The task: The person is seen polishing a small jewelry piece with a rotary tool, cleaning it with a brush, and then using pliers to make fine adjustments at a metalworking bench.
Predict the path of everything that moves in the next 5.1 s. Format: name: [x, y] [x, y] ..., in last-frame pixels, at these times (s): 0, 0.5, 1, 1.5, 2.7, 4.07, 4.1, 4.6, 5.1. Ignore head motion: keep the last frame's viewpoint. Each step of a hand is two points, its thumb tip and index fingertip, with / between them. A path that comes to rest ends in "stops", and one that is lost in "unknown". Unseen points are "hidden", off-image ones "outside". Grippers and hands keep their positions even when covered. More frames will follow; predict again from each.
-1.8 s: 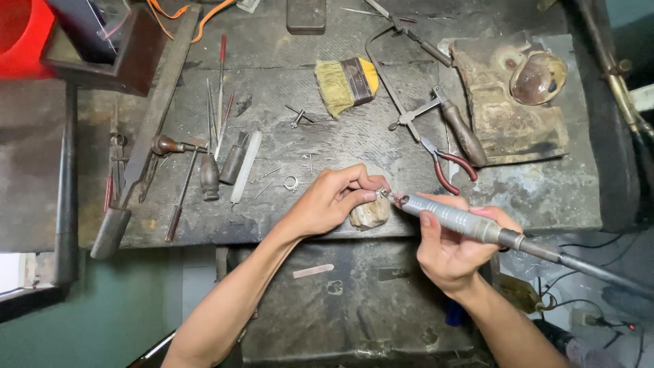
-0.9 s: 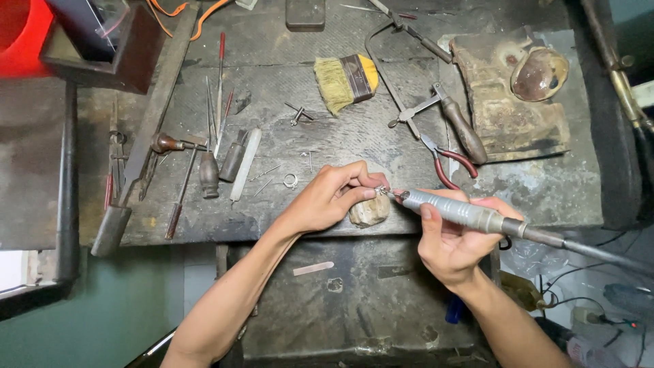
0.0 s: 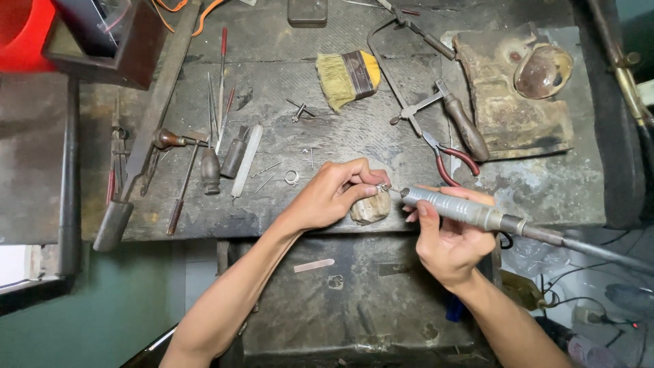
grey rotary tool handpiece: [456, 209] [454, 210] [456, 211] [495, 234] [450, 222] [450, 172] [452, 172] [461, 197] [446, 231]
right hand: [416, 199]/[439, 191] [406, 198]/[428, 188] [414, 199]/[433, 188] [469, 226]/[490, 215] [411, 211]/[449, 211] [414, 181]/[437, 160] [416, 181]/[438, 159] [427, 191]/[454, 181] [413, 217]/[451, 218]

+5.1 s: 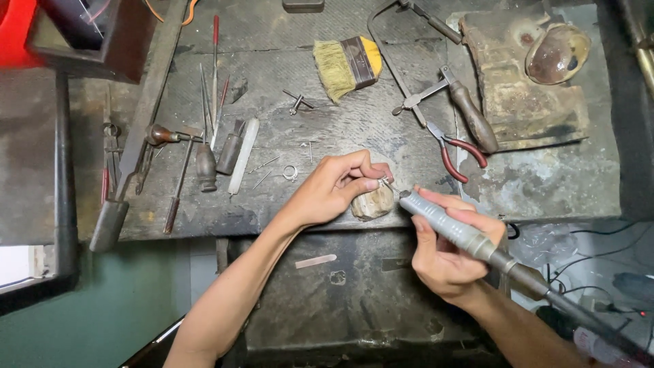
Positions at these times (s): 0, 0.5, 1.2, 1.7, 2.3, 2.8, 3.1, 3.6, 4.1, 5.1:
grey rotary tool handpiece: [451, 229] [418, 238] [439, 184] [468, 170] [438, 230] [449, 194] [481, 213] [572, 125] [563, 90] [468, 214]
right hand: [415, 214]/[455, 215] [389, 231]/[421, 231] [403, 187]/[432, 170] [435, 177]/[463, 159] [399, 217]/[440, 219] [406, 190]/[441, 176] [440, 205]/[478, 199] [578, 124]/[552, 113] [591, 96]/[570, 88] [446, 210]/[498, 211]

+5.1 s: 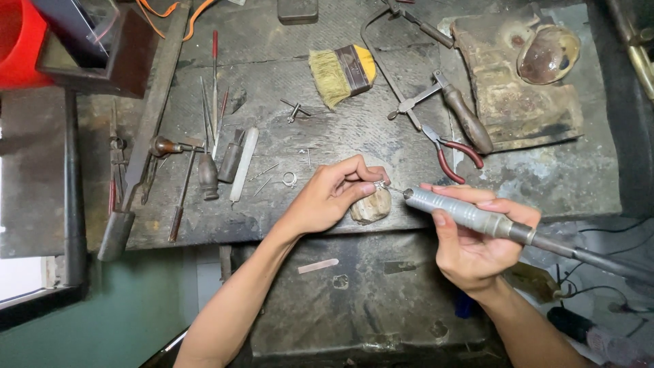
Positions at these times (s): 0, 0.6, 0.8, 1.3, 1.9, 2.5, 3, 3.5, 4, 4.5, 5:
grey rotary tool handpiece: [462, 214] [450, 211] [449, 208] [454, 198] [513, 193] [542, 84] [530, 93] stops
ornate silver ring: [380, 186] [380, 185] [380, 186] [381, 187] [379, 187] [373, 184] [343, 201] [326, 252] [337, 269] [330, 275] [346, 282]
yellow-handled brush: [342, 74] [342, 74] [342, 74] [342, 74] [342, 74] [342, 74] [342, 74] [339, 87] [396, 280] [384, 275] [398, 171]
left hand: [372, 186]/[361, 189] [372, 186]/[361, 189] [372, 187]/[361, 190] [371, 186]/[363, 189] [370, 186]/[361, 189] [367, 186]/[369, 180] [342, 214]/[332, 192] [329, 263]/[319, 238] [339, 277]/[336, 269] [316, 274]/[340, 268] [353, 291]/[353, 271]
right hand: [440, 210]/[489, 210] [420, 205]/[466, 204] [419, 202]/[467, 207] [424, 198]/[471, 192] [490, 184]/[532, 190] [588, 99]/[584, 91] [363, 102]/[358, 75] [342, 104]/[359, 80] [405, 291]/[425, 272] [390, 289]/[398, 278] [448, 182]/[387, 175]

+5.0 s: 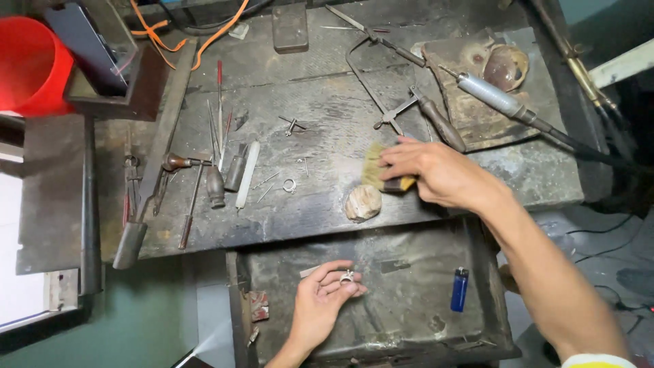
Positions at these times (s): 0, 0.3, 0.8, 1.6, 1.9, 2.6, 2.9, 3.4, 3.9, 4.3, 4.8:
ornate silver ring: [347, 277] [337, 276] [337, 271] [329, 258] [320, 259] [295, 259] [298, 260] [291, 259] [284, 192] [276, 176] [237, 200]
yellow-handled brush: [386, 172] [403, 195] [411, 226] [399, 266] [383, 280] [361, 206] [360, 208] [396, 222] [347, 154] [363, 134] [334, 178]
thin silver ring: [289, 185] [289, 185] [289, 185] [289, 185] [289, 185] [289, 185] [289, 185] [289, 185] [282, 183] [276, 181] [269, 179]
left hand: [354, 285]/[353, 267] [347, 284]/[345, 272] [342, 278]/[338, 260] [319, 260]/[331, 252] [335, 270]/[349, 257] [300, 259]/[299, 253] [302, 259]/[302, 253] [293, 258]/[295, 251] [285, 201]/[301, 195] [277, 183]/[303, 168] [237, 207]/[256, 182]
right hand: [431, 178]/[377, 175] [447, 203]/[396, 193] [436, 235]/[398, 222] [411, 282]/[409, 257] [392, 290]/[402, 274] [400, 208]/[365, 202] [398, 215]/[361, 207] [421, 246]/[393, 224] [374, 163]/[356, 150] [374, 159]/[378, 135] [325, 196]/[313, 156]

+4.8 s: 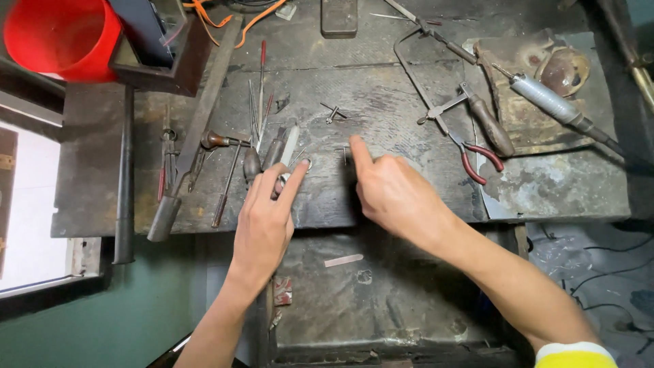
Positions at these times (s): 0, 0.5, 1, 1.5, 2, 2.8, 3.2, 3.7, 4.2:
ornate silver ring: [282, 182] [323, 267] [321, 264] [323, 264] [324, 269] [345, 268] [324, 254] [307, 256] [285, 258]
yellow-handled brush: [380, 169] [346, 213] [367, 154] [348, 222] [322, 215] [422, 268] [361, 299] [324, 315] [318, 252]
flat pale sanding stick: [343, 261] [343, 261] [343, 261] [343, 261] [343, 261] [343, 261] [343, 261] [328, 243] [312, 243]
left hand: [281, 189]/[304, 165] [322, 268]/[325, 256] [321, 267]/[324, 254] [323, 268]/[323, 255] [330, 275]/[329, 256] [355, 269]/[352, 265] [323, 266]/[329, 261] [316, 254]/[311, 253] [298, 258]/[300, 261]
right hand: [369, 185]/[359, 143] [402, 241]/[347, 198] [401, 184]/[366, 146] [397, 233]/[367, 225] [351, 225]/[317, 223] [420, 279]/[432, 278] [374, 317]/[389, 317] [338, 328]/[349, 322] [318, 265]/[332, 263]

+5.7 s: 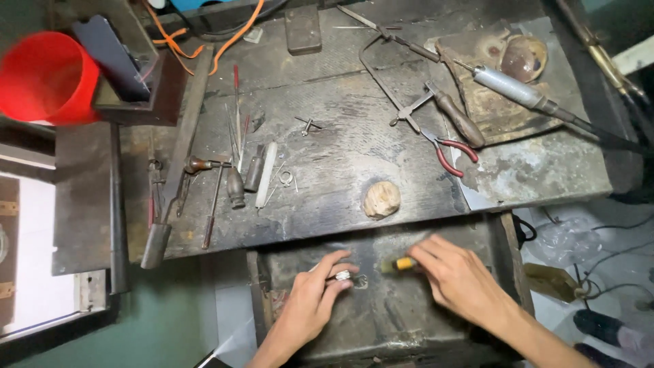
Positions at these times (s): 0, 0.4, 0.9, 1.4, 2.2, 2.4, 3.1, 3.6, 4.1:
ornate silver ring: [342, 275] [359, 275] [364, 263] [383, 176] [382, 174] [381, 175] [389, 176] stops
yellow-handled brush: [396, 265] [400, 284] [408, 279] [385, 298] stops
red-handled pliers: [448, 151] [448, 151] [448, 151] [448, 151] [448, 151] [438, 143] [439, 167] [442, 202] [431, 192]
left hand: [344, 280]/[351, 256] [363, 276]/[359, 282] [370, 267]/[366, 257] [387, 185]/[387, 171] [376, 178]/[385, 167] [374, 177]/[385, 169] [383, 179]/[389, 173] [385, 179]/[387, 176] [383, 180]/[382, 179]
right hand: [429, 264]/[411, 258] [402, 295]/[414, 271] [407, 285]/[412, 268] [404, 240]/[428, 252] [399, 170]/[394, 171] [432, 147]/[438, 134] [431, 168]/[440, 163] [422, 203]/[417, 208] [418, 194]/[428, 213]

